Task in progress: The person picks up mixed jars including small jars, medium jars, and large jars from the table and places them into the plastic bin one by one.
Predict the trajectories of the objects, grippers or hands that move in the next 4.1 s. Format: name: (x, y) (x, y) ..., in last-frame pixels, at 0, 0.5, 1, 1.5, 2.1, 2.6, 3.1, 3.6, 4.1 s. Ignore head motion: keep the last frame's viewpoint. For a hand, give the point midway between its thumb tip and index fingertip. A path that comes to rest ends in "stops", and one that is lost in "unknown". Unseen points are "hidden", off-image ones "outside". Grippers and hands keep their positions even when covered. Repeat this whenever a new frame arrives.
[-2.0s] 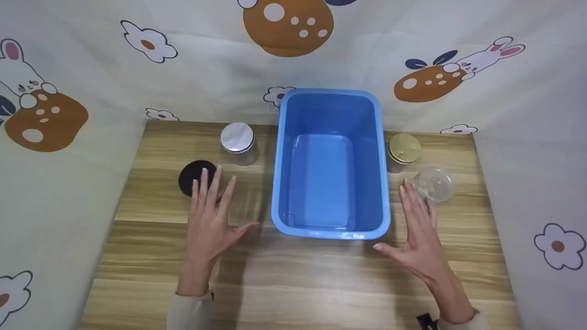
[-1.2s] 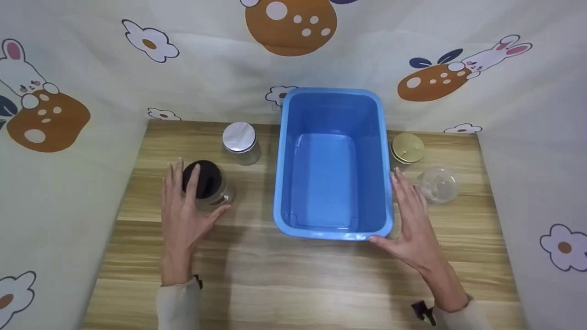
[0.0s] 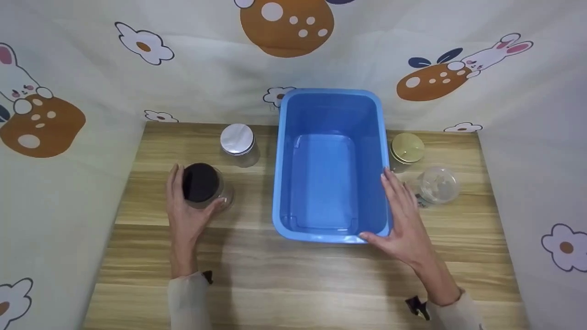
clear jar with black lid: (206, 187) (206, 187) (205, 187) (198, 191) (194, 193) (207, 185) (216, 180) (222, 172) (230, 157)
left hand: (199, 187) (197, 190) (197, 190) (193, 193) (190, 193) (196, 185) (205, 177) (210, 166) (219, 148)

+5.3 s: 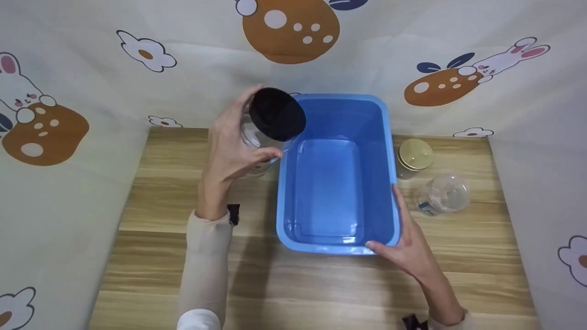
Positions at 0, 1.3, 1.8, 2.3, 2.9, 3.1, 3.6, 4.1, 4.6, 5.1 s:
clear jar with black lid: (269, 126) (321, 113) (331, 118) (337, 124) (345, 124) (347, 123) (346, 128) (344, 132) (343, 138) (340, 146)
left hand: (269, 125) (334, 115) (349, 118) (360, 120) (371, 123) (371, 121) (371, 127) (369, 130) (369, 136) (365, 144)

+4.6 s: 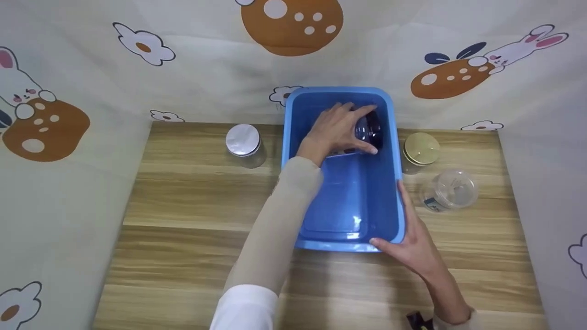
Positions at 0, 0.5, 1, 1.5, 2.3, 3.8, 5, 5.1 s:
clear jar with black lid: (347, 133) (343, 140) (342, 142) stops
left hand: (374, 130) (370, 139) (366, 142) (362, 145) (365, 141) (393, 131) (350, 109) (347, 109)

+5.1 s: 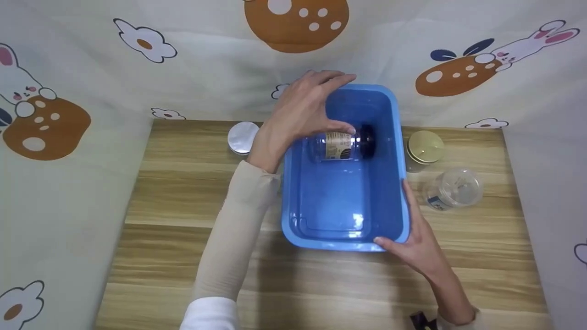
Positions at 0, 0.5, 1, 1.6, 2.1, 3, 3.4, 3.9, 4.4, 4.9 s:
clear jar with silver lid: (243, 141) (243, 141) (243, 141) (243, 141) (243, 141) (243, 141) (243, 141) (243, 141) (243, 141) (256, 135)
left hand: (352, 107) (318, 107) (303, 108) (276, 111) (266, 117) (259, 125) (256, 127) (250, 130) (248, 134) (247, 137)

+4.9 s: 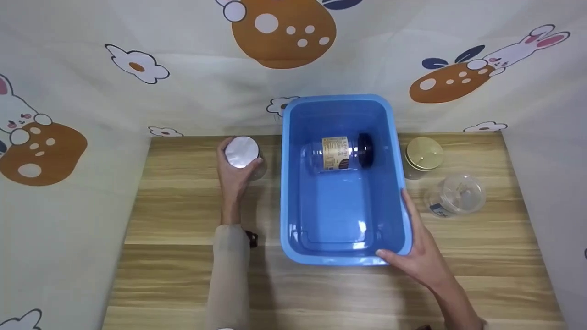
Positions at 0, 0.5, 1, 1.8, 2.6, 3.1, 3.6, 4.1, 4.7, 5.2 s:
clear jar with silver lid: (245, 158) (245, 158) (245, 158) (245, 157) (238, 154) (237, 154) (238, 155) (239, 152) (248, 147) (256, 145)
left hand: (244, 152) (244, 152) (244, 153) (243, 152) (236, 149) (234, 151) (237, 150) (239, 146) (253, 139) (263, 140)

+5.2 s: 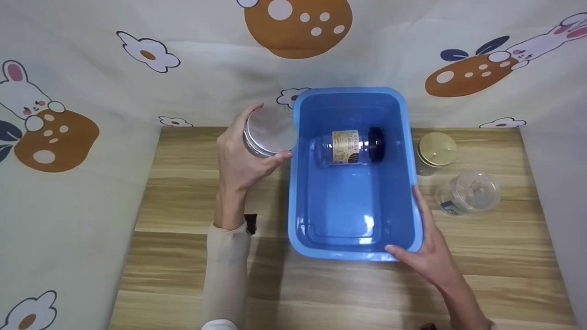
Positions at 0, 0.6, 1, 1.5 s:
clear jar with silver lid: (267, 137) (281, 129) (295, 128) (313, 128)
left hand: (273, 131) (289, 123) (304, 126) (319, 124)

